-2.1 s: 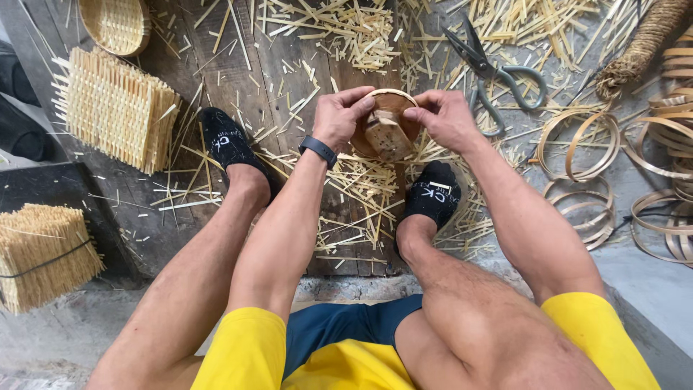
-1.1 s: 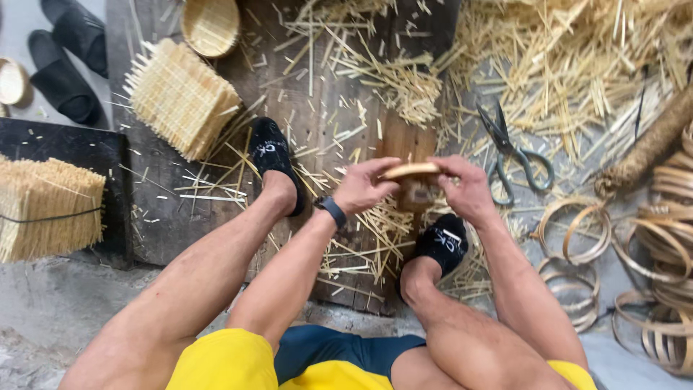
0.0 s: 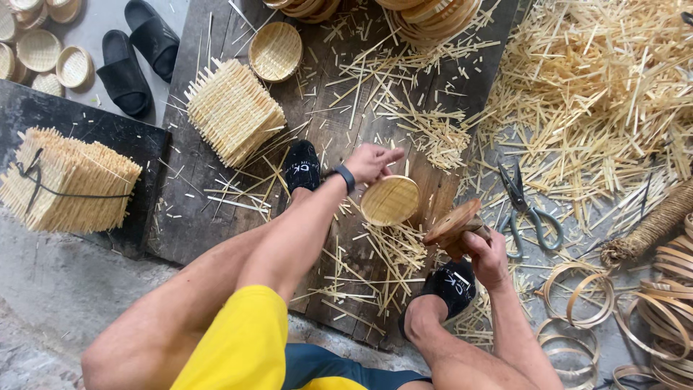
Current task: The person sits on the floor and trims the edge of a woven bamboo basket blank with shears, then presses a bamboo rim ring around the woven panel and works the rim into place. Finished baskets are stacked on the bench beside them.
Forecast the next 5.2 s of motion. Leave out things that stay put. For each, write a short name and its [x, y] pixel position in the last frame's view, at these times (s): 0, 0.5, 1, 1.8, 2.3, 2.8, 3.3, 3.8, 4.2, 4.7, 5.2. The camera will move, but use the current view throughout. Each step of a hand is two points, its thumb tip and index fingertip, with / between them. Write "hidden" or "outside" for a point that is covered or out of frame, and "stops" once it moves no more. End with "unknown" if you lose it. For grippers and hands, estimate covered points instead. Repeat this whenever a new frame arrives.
round wooden mould with block handle: [456, 227] [461, 231] [416, 203] [411, 197] hidden hidden hidden hidden hidden hidden hidden
small round woven basket: [390, 200] outside hidden hidden hidden hidden hidden hidden hidden hidden hidden
woven bamboo panel: hidden hidden hidden [293, 122] [416, 207] [400, 213] [408, 214] stops
bamboo rim ring: [578, 295] [578, 295] [578, 295] [578, 295] [578, 295] [578, 295] [635, 304] [500, 221] [456, 282] [459, 263] [454, 233]
bamboo rim ring: hidden hidden hidden hidden hidden hidden [574, 295] [577, 268] [581, 235] stops
left hand: [404, 156]/[394, 164] [361, 59]/[371, 70] [395, 180]/[390, 161] [293, 146]/[290, 148] [397, 234]/[398, 211] [368, 208]/[358, 191] [384, 186]/[379, 172] [489, 216]/[513, 217] [443, 173]/[444, 239] [450, 184]/[441, 224] [438, 175]/[420, 197]
right hand: [472, 236]/[459, 233] [472, 235]/[461, 233] [434, 211]/[432, 206] [444, 229]/[435, 229] [433, 216]/[438, 216] [450, 231]/[457, 227] [599, 317]/[601, 312] [558, 281]/[593, 255] [455, 245]/[458, 232] [456, 214]/[463, 205] [510, 190]/[489, 213]

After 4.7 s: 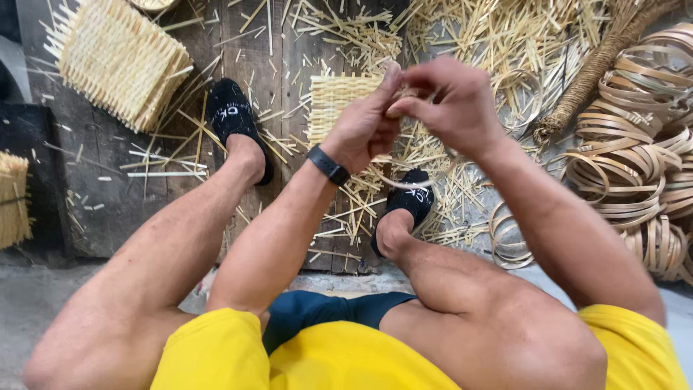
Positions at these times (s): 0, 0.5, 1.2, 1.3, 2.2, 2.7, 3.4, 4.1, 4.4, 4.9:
woven bamboo panel: [338, 108] [338, 108] [338, 108] [338, 108] [352, 117] [351, 117] [362, 129] [357, 117] [355, 121] [355, 127]
bamboo rim ring: [412, 146] [401, 111] [358, 118] [355, 122] [352, 118] [351, 120] [351, 135] [356, 124] stops
left hand: [386, 64]/[386, 113] [371, 51]/[358, 81] [329, 97]/[327, 92] [325, 107]/[323, 101] [325, 98]/[320, 97] [322, 99]/[320, 100] [357, 91]/[363, 86] [366, 75]/[364, 79] [367, 71]/[365, 76] [388, 88]/[374, 90]
right hand: [399, 96]/[404, 85] [446, 48]/[430, 82] [389, 109]/[393, 107] [384, 112]/[386, 108] [378, 104]/[378, 101] [376, 105]/[378, 102] [342, 148]/[347, 169] [370, 88]/[375, 102] [373, 94]/[383, 101] [435, 58]/[436, 68]

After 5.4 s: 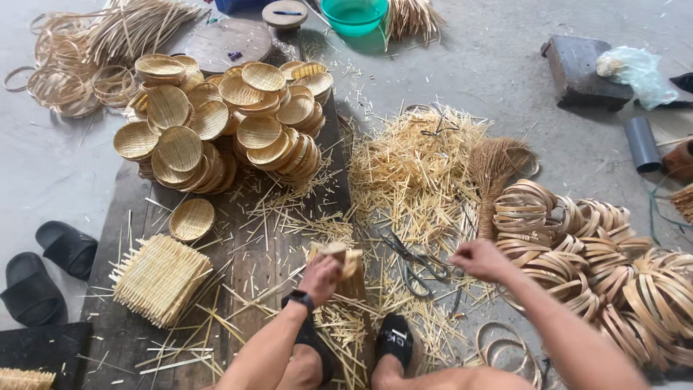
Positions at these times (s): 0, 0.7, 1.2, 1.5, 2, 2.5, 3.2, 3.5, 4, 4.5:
round wooden mould with block handle: [336, 260] [338, 273] [345, 275] [347, 276] [349, 277] [345, 276] [344, 280] stops
woven bamboo panel: [342, 263] [344, 270] [348, 274] [349, 274] [351, 276] [347, 274] [345, 279] stops
large metal shears: [409, 260] [410, 261] [416, 292] [393, 289] [394, 279] [385, 270] [385, 272] [385, 276] stops
left hand: [339, 271]/[342, 271] [345, 289]/[336, 264] [355, 295]/[337, 265] [358, 291]/[340, 265] [358, 291]/[344, 267] [357, 295]/[353, 268] [342, 296]/[346, 267] [353, 294]/[336, 267] [355, 292]/[330, 267] [348, 298]/[338, 270]
right hand: [448, 260]/[454, 263] [415, 282]/[425, 261] [409, 311]/[421, 307] [398, 309]/[414, 295] [402, 286]/[411, 282] [394, 284]/[408, 271] [392, 284]/[404, 272] [396, 281]/[404, 276] [392, 287]/[404, 276] [394, 288]/[404, 280]

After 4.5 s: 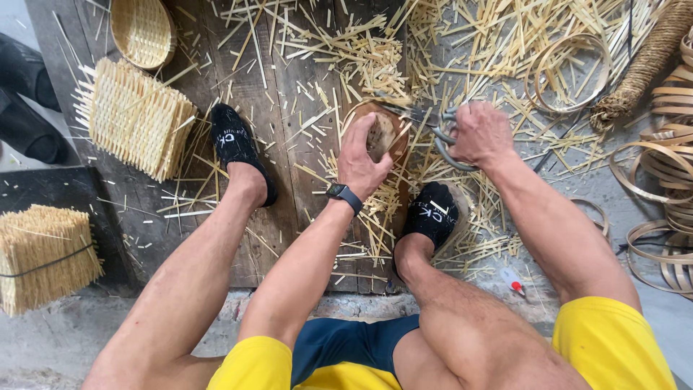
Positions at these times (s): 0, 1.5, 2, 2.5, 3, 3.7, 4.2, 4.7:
round wooden mould with block handle: [376, 132] [384, 140] [380, 135] [389, 125] [413, 134] [375, 120] [373, 121] hidden
woven bamboo panel: [376, 131] [367, 144] [339, 147] [325, 119] outside hidden hidden hidden
bamboo rim ring: [376, 132] [367, 144] [339, 147] [327, 117] outside hidden hidden hidden
large metal shears: [435, 122] [480, 95] stops
woven bamboo panel: hidden hidden hidden hidden hidden [111, 93] [53, 70] [328, 115]
left hand: [384, 155]/[372, 116] [357, 134]/[363, 132] [355, 137]/[361, 133] [375, 107]/[380, 97] [197, 1]/[247, 14] [134, 75]/[122, 65] [57, 92]/[69, 98] [330, 152]/[340, 139]
right hand: [454, 136]/[473, 125] [416, 144]/[410, 147] [409, 134]/[410, 140] [382, 126]/[384, 136] [432, 129]/[406, 125] [398, 134]/[395, 139] [421, 135]/[414, 139] [425, 121]/[406, 127]

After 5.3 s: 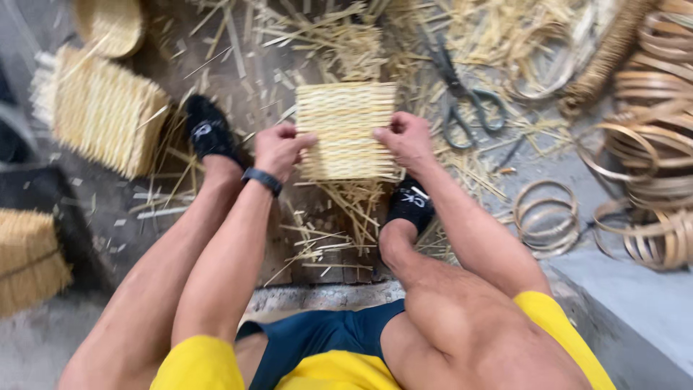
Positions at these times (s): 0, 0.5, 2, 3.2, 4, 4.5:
bamboo rim ring: [538, 63] [567, 76] [347, 106] [313, 75] [355, 78] [373, 65]
bamboo rim ring: [538, 67] [566, 87] [499, 142] stops
left hand: [313, 138]/[307, 134] [295, 124]/[253, 105] [315, 88]/[323, 99] [252, 44]/[276, 61] [32, 97]/outside [242, 178]/[228, 160]
right hand: [373, 129]/[377, 125] [518, 105]/[516, 101] [364, 106]/[368, 82] [316, 106]/[332, 93] [414, 21]/[399, 55] [432, 1]/[418, 29]

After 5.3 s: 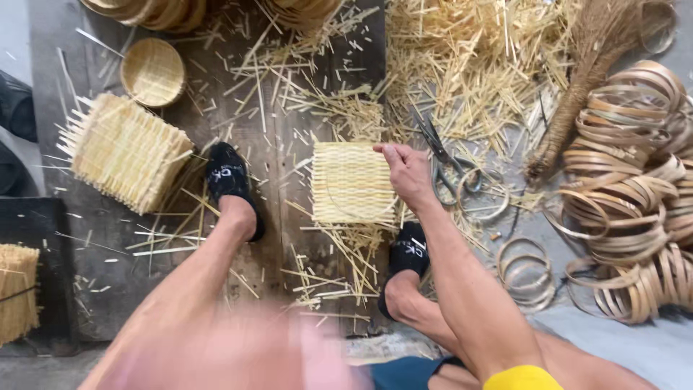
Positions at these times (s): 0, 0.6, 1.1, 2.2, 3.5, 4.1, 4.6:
bamboo rim ring: [360, 182] [358, 181] [348, 184] [348, 179] [360, 181] [355, 180] [346, 176]
left hand: [280, 202]/[258, 178] [323, 173]/[326, 165] [317, 179]/[313, 168] [322, 173]/[316, 166] [361, 145]/[363, 147] [365, 155]/[362, 145] [344, 206]/[350, 200]
right hand: [384, 147]/[377, 147] [384, 154]/[383, 149] [375, 177]/[380, 172] [372, 172]/[378, 162] [353, 194]/[351, 218] [374, 150]/[377, 168] [461, 178]/[468, 179]

